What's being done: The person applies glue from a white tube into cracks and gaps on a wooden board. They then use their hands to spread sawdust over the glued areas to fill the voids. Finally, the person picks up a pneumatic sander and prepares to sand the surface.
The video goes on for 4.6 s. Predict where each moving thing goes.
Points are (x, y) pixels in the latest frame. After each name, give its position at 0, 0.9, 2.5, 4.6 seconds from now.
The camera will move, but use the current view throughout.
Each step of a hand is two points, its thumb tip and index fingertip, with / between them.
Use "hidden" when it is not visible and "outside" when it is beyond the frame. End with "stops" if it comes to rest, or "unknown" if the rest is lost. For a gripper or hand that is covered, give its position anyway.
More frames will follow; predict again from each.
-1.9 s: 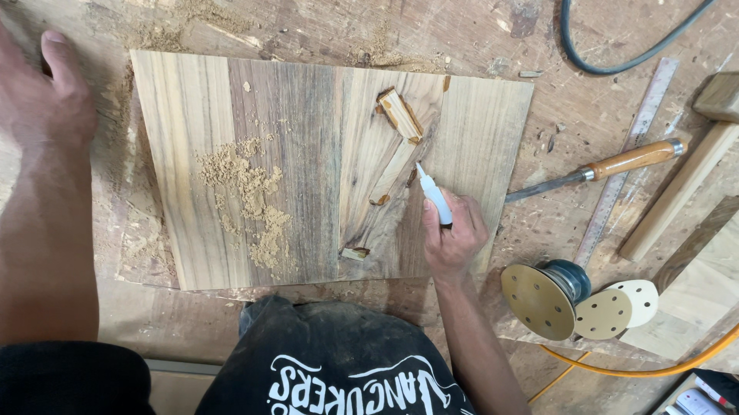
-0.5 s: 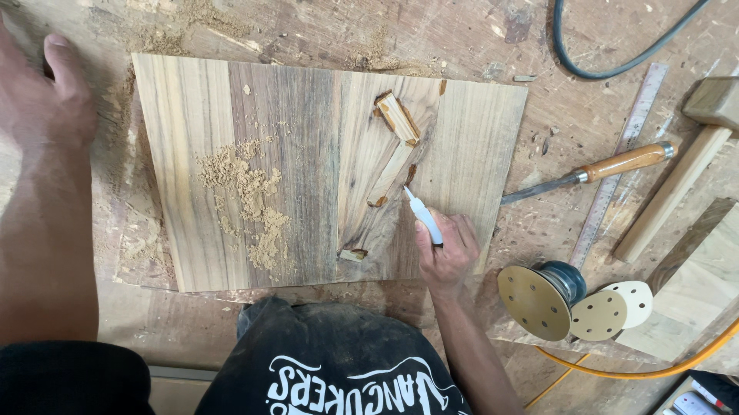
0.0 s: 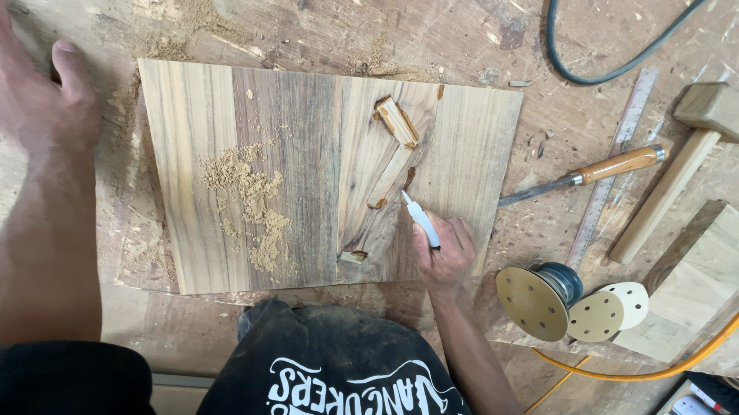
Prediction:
small white glue bottle: (420, 220) (422, 223) (600, 282) (588, 290)
left hand: (62, 46)/outside (63, 43)/outside (68, 35)/outside (78, 44)/outside
right hand: (420, 223)/(428, 215) (421, 227)/(428, 215) (590, 278)/(594, 287) (370, 246)/(376, 210)

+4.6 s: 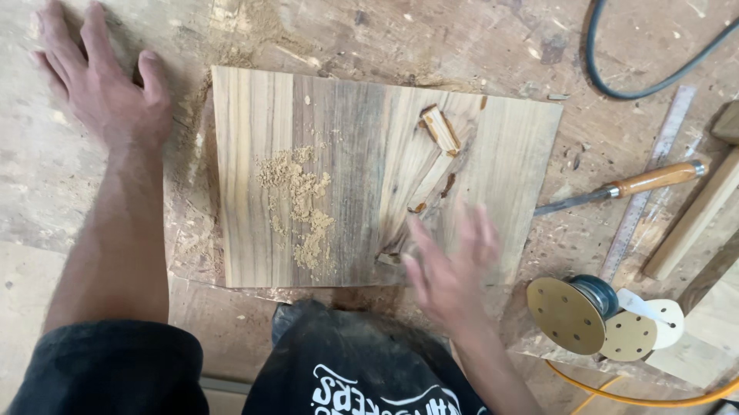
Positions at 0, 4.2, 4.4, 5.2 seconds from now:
left hand: (152, 55)/(97, 1) (140, 56)/(86, 29) unknown
right hand: (411, 253)/(418, 217) (313, 280)/(328, 229) (333, 244)/(362, 194) (306, 164)/(328, 121)

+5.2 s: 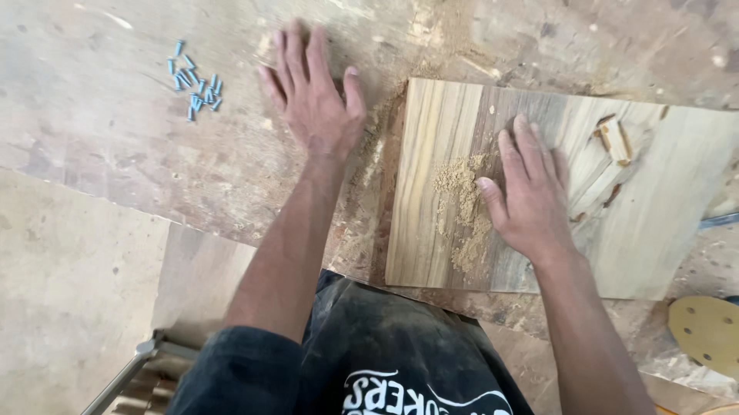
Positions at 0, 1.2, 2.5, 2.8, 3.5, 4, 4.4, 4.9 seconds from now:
pile of sawdust: (464, 205) (464, 205) (464, 205) (464, 205) (464, 205) (467, 173) (468, 181) (464, 182)
left hand: (350, 67)/(313, 26) (292, 171)/(311, 157) (293, 163)/(299, 139) (240, 141)/(217, 108) (238, 142)/(195, 102) stops
right hand: (488, 176)/(502, 136) (490, 284)/(499, 257) (460, 304)/(464, 275) (441, 283)/(454, 242) (436, 231)/(517, 186) (442, 194)/(511, 123) (482, 209)/(522, 134) (493, 192)/(525, 129)

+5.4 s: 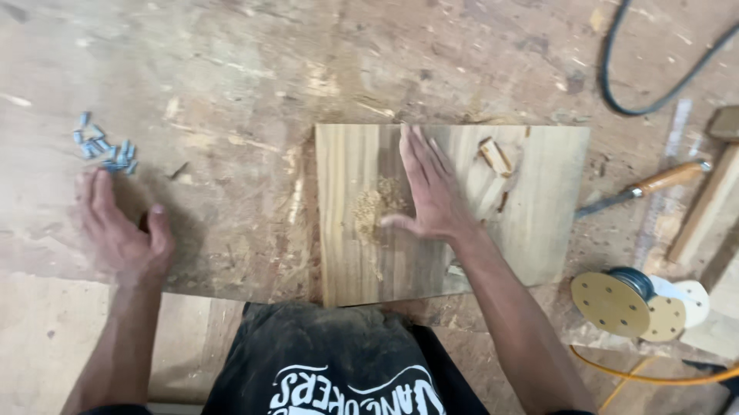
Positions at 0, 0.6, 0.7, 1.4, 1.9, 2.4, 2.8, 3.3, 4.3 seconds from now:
pile of sawdust: (375, 212) (356, 217) (352, 217) (321, 215) (303, 210) stops
left hand: (150, 205)/(100, 173) (149, 205)/(100, 174) (149, 204)/(100, 175) (151, 206)/(98, 172) (154, 209)/(100, 175) (145, 205)/(99, 173) (147, 207)/(100, 175) (148, 208)/(99, 176) (158, 220)/(110, 181)
right hand: (376, 224)/(396, 143) (320, 263)/(350, 173) (316, 261)/(348, 173) (283, 255)/(318, 173) (274, 276)/(300, 185) (275, 262)/(306, 177) (331, 231)/(379, 172) (346, 267)/(388, 216) (382, 226)/(422, 183)

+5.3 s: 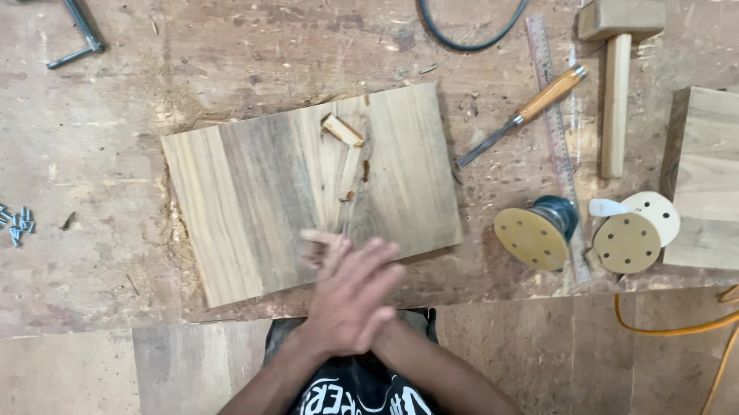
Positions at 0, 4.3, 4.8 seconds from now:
orange air hose: (676, 331) (676, 331) (725, 408)
left hand: (329, 279)/(323, 251) (734, 414)/(698, 381) outside
right hand: (347, 261)/(355, 252) (688, 352)/(700, 329) outside

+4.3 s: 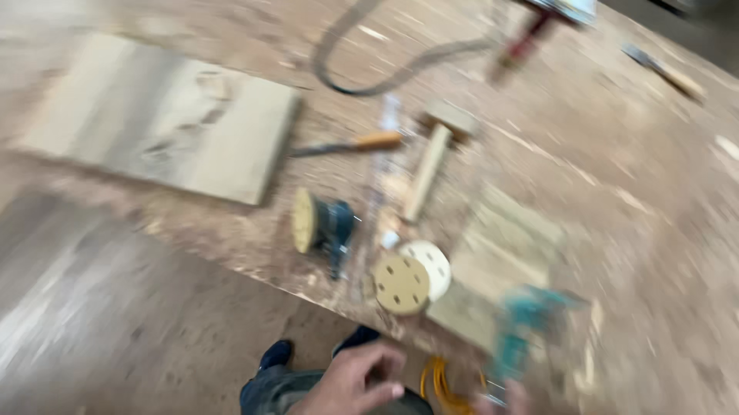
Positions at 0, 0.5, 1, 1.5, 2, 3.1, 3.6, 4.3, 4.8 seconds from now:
teal air blow gun: (525, 323) (318, 404) outside outside (321, 378) (517, 350) (487, 369) (474, 343) (519, 378)
orange air hose: (445, 390) outside outside outside outside outside outside outside outside
left hand: (402, 386)/(402, 368) outside outside outside (344, 394)/outside (544, 363)/(532, 367) (545, 396)/outside (521, 360)/(506, 388) (576, 407)/outside
right hand: (456, 414)/(473, 392) outside outside outside outside outside outside outside/(482, 414) outside

